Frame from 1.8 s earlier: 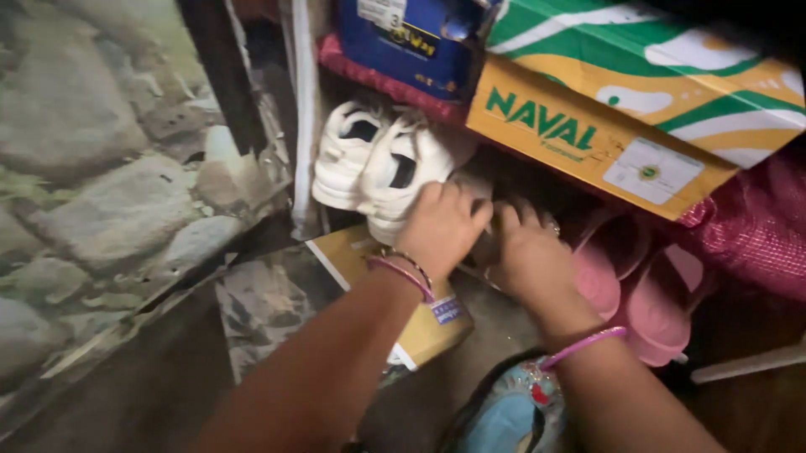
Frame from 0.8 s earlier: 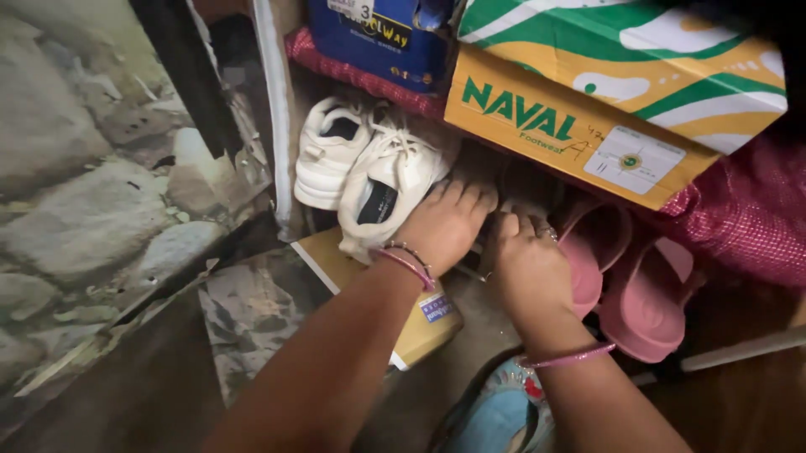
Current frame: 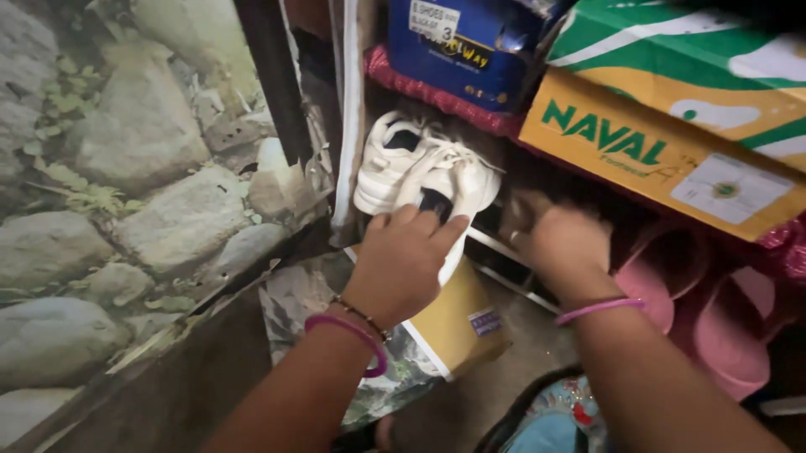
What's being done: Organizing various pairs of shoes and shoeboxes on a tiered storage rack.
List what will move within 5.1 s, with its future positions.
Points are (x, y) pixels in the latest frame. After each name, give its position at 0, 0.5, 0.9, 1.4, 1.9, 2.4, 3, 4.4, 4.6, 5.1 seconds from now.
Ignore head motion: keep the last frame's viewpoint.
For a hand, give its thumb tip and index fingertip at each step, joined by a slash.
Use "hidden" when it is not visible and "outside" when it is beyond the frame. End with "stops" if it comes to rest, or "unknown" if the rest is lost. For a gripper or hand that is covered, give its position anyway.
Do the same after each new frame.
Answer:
white sneaker: (447, 189) (449, 171) (445, 177) (432, 185) (438, 181) (438, 181) (438, 181) (438, 181) (438, 181) (431, 193)
beige block-heel sandal: (520, 211) (508, 209) (504, 205) (504, 205) (504, 205) (504, 205) (504, 205) (506, 209) (504, 215) (531, 222)
beige block-heel sandal: (568, 215) (564, 226) (560, 235) (556, 238) (556, 238) (556, 238) (556, 238) (561, 240) (563, 227) (585, 254)
pink sandal: (649, 279) (649, 279) (649, 279) (649, 279) (617, 277) (619, 266) (640, 271) (637, 301) stops
pink sandal: (730, 333) (730, 333) (730, 333) (730, 333) (701, 289) (711, 298) (720, 302) (700, 328) stops
left hand: (436, 256)/(463, 217) (460, 215)/(473, 196) (444, 216)/(458, 173) (375, 211)/(338, 186) (584, 312)/(581, 255) (598, 312)/(592, 264) (628, 313)/(620, 269) (523, 239)/(496, 207) (511, 242)/(496, 210) (389, 196)/(391, 155)
right hand: (511, 242)/(522, 192) (501, 215)/(531, 200) (482, 238)/(496, 215) (434, 219)/(459, 170) (613, 308)/(635, 275) (631, 320)/(648, 296) (659, 321)/(663, 305) (519, 281)/(548, 236) (513, 279)/(543, 227) (423, 229)/(450, 175)

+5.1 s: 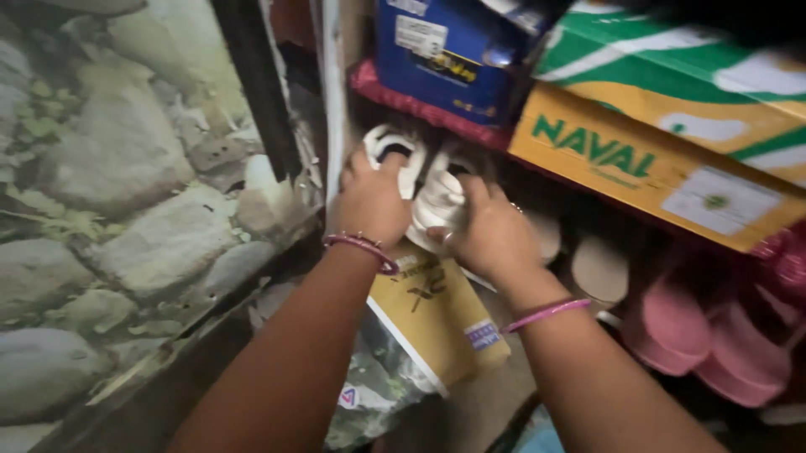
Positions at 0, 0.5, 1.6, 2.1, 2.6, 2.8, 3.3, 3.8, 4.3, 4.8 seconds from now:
white sneaker: (393, 154) (410, 153) stops
white sneaker: (443, 195) (458, 198) (472, 178) stops
pink sandal: (671, 315) (671, 315) (719, 290) (694, 298) (682, 292) (679, 294) (652, 272) stops
pink sandal: (749, 346) (749, 346) (748, 304) (718, 327) (710, 313) (700, 313) (734, 300) (734, 300) (734, 300) hidden
yellow landscape-print Promex shoebox: (397, 337) (397, 337) (397, 337) (397, 337) (397, 337) (397, 337) (397, 337) (373, 367) (381, 324) (390, 306)
left hand: (400, 199)/(402, 156) (417, 182)/(414, 156) (670, 318)/(693, 285) (653, 323)/(671, 293) (642, 311)/(658, 278) (630, 321)/(655, 281) (497, 289)/(520, 235) (383, 373)/(383, 302) (372, 321)/(354, 271) (337, 295)/(305, 249)
right hand: (435, 233)/(463, 176) (436, 232)/(469, 189) (716, 285)/(751, 281) (720, 279)/(738, 274) (745, 289)/(764, 273) (706, 289)/(736, 277) (607, 318)/(643, 265) (505, 412)/(518, 354) (470, 343)/(475, 298) (459, 299)/(489, 251)

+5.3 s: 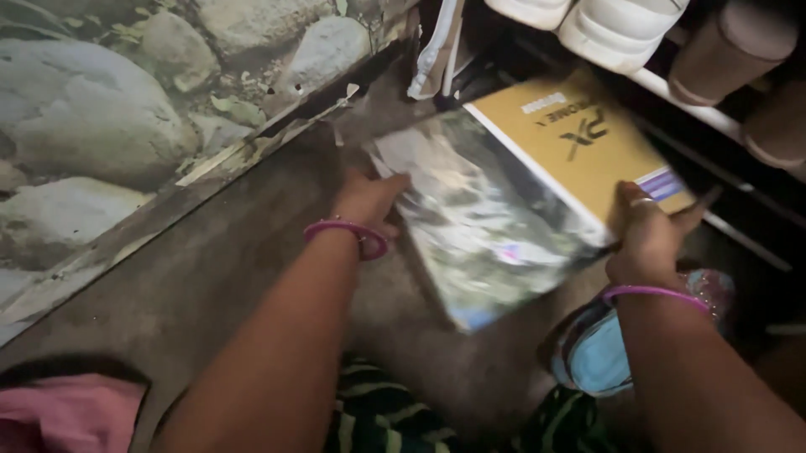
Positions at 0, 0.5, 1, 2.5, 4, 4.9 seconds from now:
yellow landscape-print Promex shoebox: (523, 195) (532, 207) (568, 177) (587, 92) (595, 111) (595, 111)
blue embroidered flat shoe: (617, 342) (617, 342) (617, 342) (617, 342) (513, 240) (512, 235)
blue embroidered flat shoe: hidden hidden hidden hidden (554, 326) (585, 300)
left hand: (397, 184)/(367, 164) (404, 170)/(405, 176) (449, 163)/(450, 163) (527, 102)/(495, 94) (472, 243)/(468, 227) (482, 233)/(479, 220)
right hand: (623, 198)/(670, 185) (609, 220)/(591, 208) (658, 189)/(631, 178) (675, 127)/(662, 127) (596, 312)/(593, 294) (601, 320)/(613, 277)

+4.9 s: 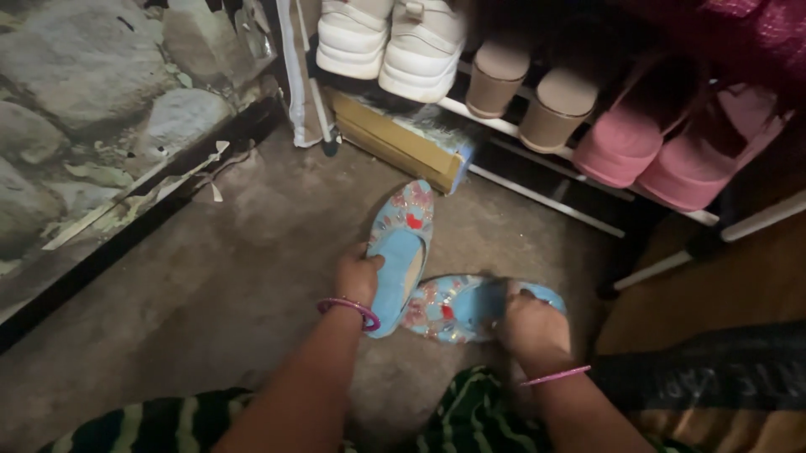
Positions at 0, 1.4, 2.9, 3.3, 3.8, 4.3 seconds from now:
blue embroidered flat shoe: (398, 258) (441, 330) hidden hidden (471, 304) hidden
blue embroidered flat shoe: (479, 308) (494, 309) (377, 164) (758, 152) (470, 312) hidden
left hand: (383, 258)/(381, 246) (441, 316)/(432, 288) (201, 177)/(203, 21) (445, 224)/(483, 30) (416, 275)/(429, 257) (438, 145)/(426, 119)
right hand: (493, 325)/(502, 282) (503, 323)/(507, 284) (331, 167)/(462, 8) (681, 210)/(621, 133) (555, 324)/(539, 289) outside

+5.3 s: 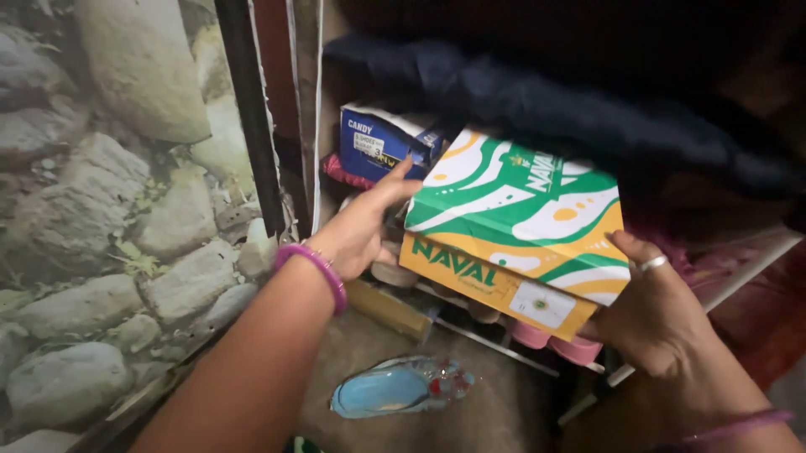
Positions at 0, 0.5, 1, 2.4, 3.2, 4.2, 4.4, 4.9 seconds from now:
orange and green Naval shoebox: (516, 229) (510, 232) (475, 234) outside outside (706, 124) stops
blue Candy shoebox: (384, 145) (384, 145) (384, 145) (384, 145) (384, 145) (409, 191) (412, 188) (313, 229)
left hand: (413, 183)/(401, 161) (431, 273)/(498, 243) (374, 249)/(442, 224) (697, 70)/outside (694, 132)/(771, 32) (386, 147)/(376, 149) (378, 171)/(368, 152) (228, 246)/(239, 208)
right hand: (619, 229)/(572, 235) (607, 242)/(553, 244) (596, 260)/(531, 255) outside outside (465, 168)/(443, 181) (469, 181)/(458, 185) (358, 254)/(379, 205)

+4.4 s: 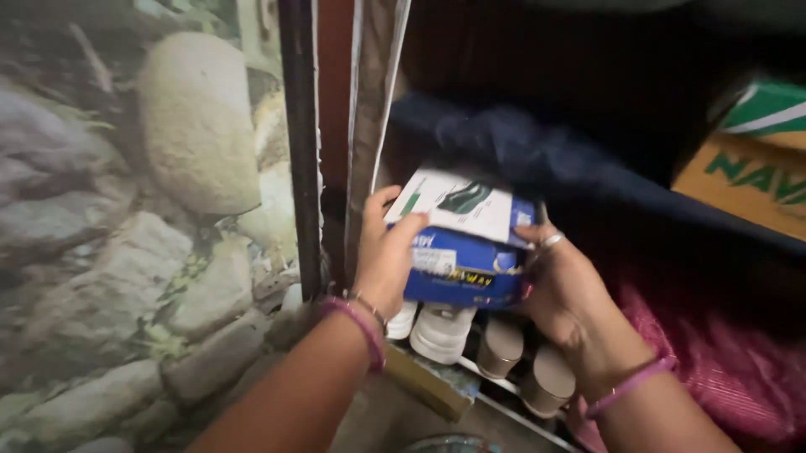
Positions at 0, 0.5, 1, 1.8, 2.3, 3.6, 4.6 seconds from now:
orange and green Naval shoebox: (749, 157) (749, 157) (749, 157) (749, 157) (778, 119) (772, 138) hidden
blue Candy shoebox: (460, 239) (382, 300) (481, 193) (608, 60) (596, 54) (568, 47) hidden
left hand: (420, 221)/(403, 200) (283, 317)/(288, 272) (332, 194)/(335, 137) (574, 42)/outside (588, 80)/outside (714, 107)/outside (466, 391)/(471, 363)
right hand: (516, 229)/(496, 229) (442, 327)/(441, 264) (588, 250)/(556, 135) (757, 69)/(784, 23) (794, 90)/outside outside (529, 395)/(521, 384)

